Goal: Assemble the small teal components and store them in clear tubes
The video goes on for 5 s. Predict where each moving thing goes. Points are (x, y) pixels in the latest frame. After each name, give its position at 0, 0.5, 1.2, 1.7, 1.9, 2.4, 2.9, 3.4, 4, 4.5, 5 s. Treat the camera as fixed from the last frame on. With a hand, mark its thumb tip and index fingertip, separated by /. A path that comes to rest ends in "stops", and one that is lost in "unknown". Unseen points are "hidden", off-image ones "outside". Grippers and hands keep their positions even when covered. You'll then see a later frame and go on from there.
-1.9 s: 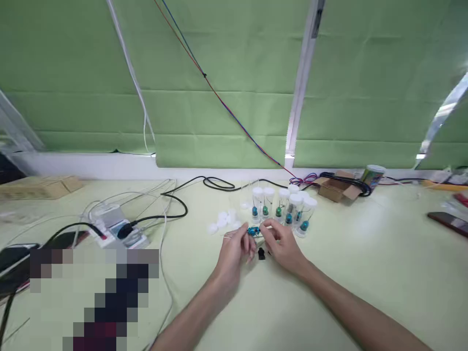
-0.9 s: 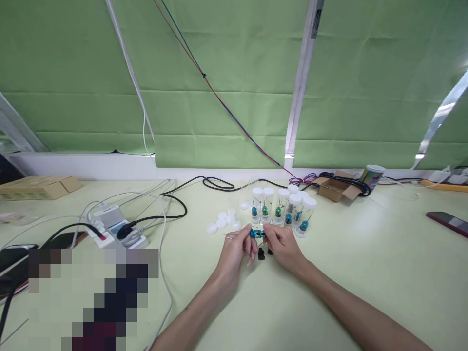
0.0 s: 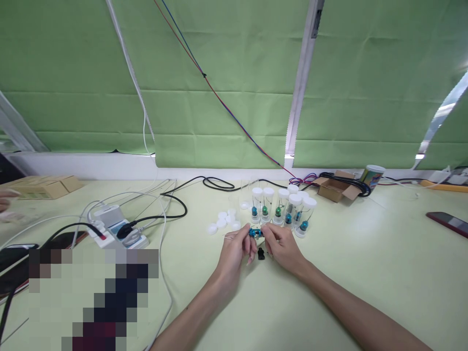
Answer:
right hand: (262, 226)/(269, 246) (266, 224)/(271, 251) (261, 229)/(262, 238) (264, 225)/(270, 246) (264, 225)/(266, 241) (260, 230)/(259, 234) (262, 226)/(268, 243) (263, 226)/(266, 240) (260, 230)/(260, 233) (262, 227)/(267, 241) (261, 229)/(258, 228)

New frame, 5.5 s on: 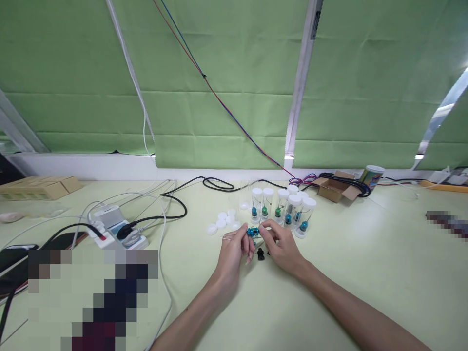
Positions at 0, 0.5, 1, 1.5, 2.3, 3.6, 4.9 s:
right hand: (261, 230)/(261, 235) (260, 229)/(258, 230) (260, 231)/(257, 233) (260, 228)/(262, 239) (260, 230)/(259, 238) (260, 232)/(256, 230) (265, 227)/(270, 247)

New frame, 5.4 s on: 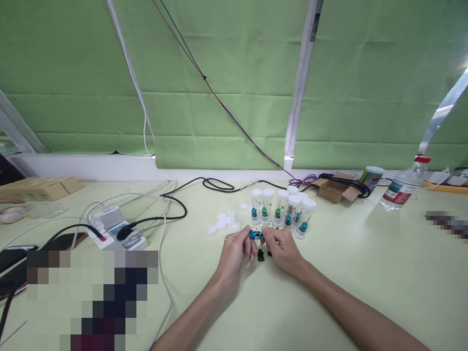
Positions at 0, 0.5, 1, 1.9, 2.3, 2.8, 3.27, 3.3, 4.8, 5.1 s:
right hand: (264, 229)/(266, 248) (262, 230)/(266, 250) (260, 233)/(257, 231) (263, 229)/(271, 246) (265, 226)/(272, 248) (260, 232)/(256, 231) (262, 230)/(268, 244) (262, 229)/(269, 245) (263, 229)/(270, 244) (265, 226)/(271, 248)

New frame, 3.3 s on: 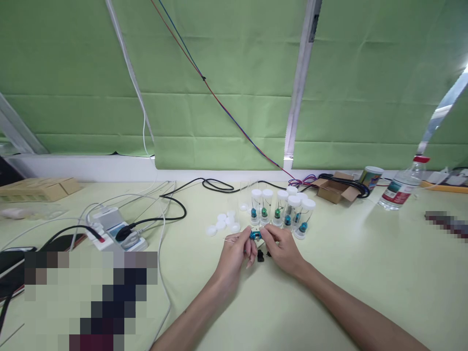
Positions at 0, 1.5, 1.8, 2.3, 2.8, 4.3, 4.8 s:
right hand: (261, 230)/(269, 246) (262, 229)/(269, 244) (265, 226)/(271, 248) (260, 231)/(256, 231) (263, 229)/(270, 246) (264, 229)/(269, 247) (264, 227)/(263, 240)

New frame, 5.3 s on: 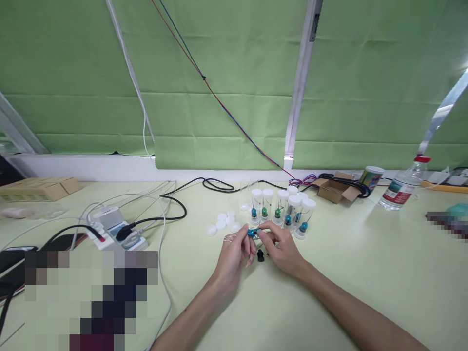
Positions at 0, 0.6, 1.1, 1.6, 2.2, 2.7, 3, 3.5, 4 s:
teal component with thin metal rod: (252, 233) (256, 234) (259, 233) (260, 233) (260, 229) (264, 225) (261, 230) (258, 231) (248, 233)
left hand: (250, 224)/(247, 252) (255, 226)/(252, 255) (261, 227)/(261, 246) (261, 228)/(263, 249) (253, 224)/(263, 243) (262, 231)/(260, 222) (264, 233)/(261, 229) (260, 230)/(257, 228) (249, 224)/(245, 224)
right hand: (260, 233)/(258, 235) (261, 229)/(266, 243) (263, 229)/(265, 242) (263, 227)/(267, 244) (266, 221)/(271, 241) (268, 217)/(269, 240) (264, 220)/(268, 244) (265, 220)/(263, 244) (266, 225)/(264, 224)

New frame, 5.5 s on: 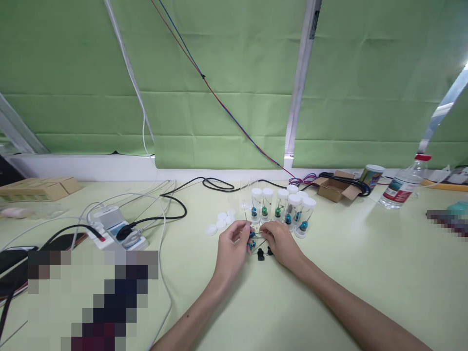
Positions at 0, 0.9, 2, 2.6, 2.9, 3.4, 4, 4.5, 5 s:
teal component with thin metal rod: (252, 235) (259, 238) (261, 237) (263, 235) (267, 229) (266, 223) (260, 228) (257, 232) (256, 233)
left hand: (253, 224)/(254, 225) (263, 233)/(271, 240) (246, 227)/(246, 211) (240, 225)/(247, 214) (243, 230)/(237, 203) (246, 238)/(254, 222) (252, 239)/(260, 222) (256, 238)/(261, 222) (257, 239)/(261, 223)
right hand: (267, 232)/(259, 235) (266, 216)/(259, 220) (268, 216)/(269, 229) (271, 213)/(272, 224) (278, 212)/(278, 223) (282, 209)/(279, 217) (275, 211)/(273, 220) (270, 214)/(272, 220) (269, 214)/(273, 221)

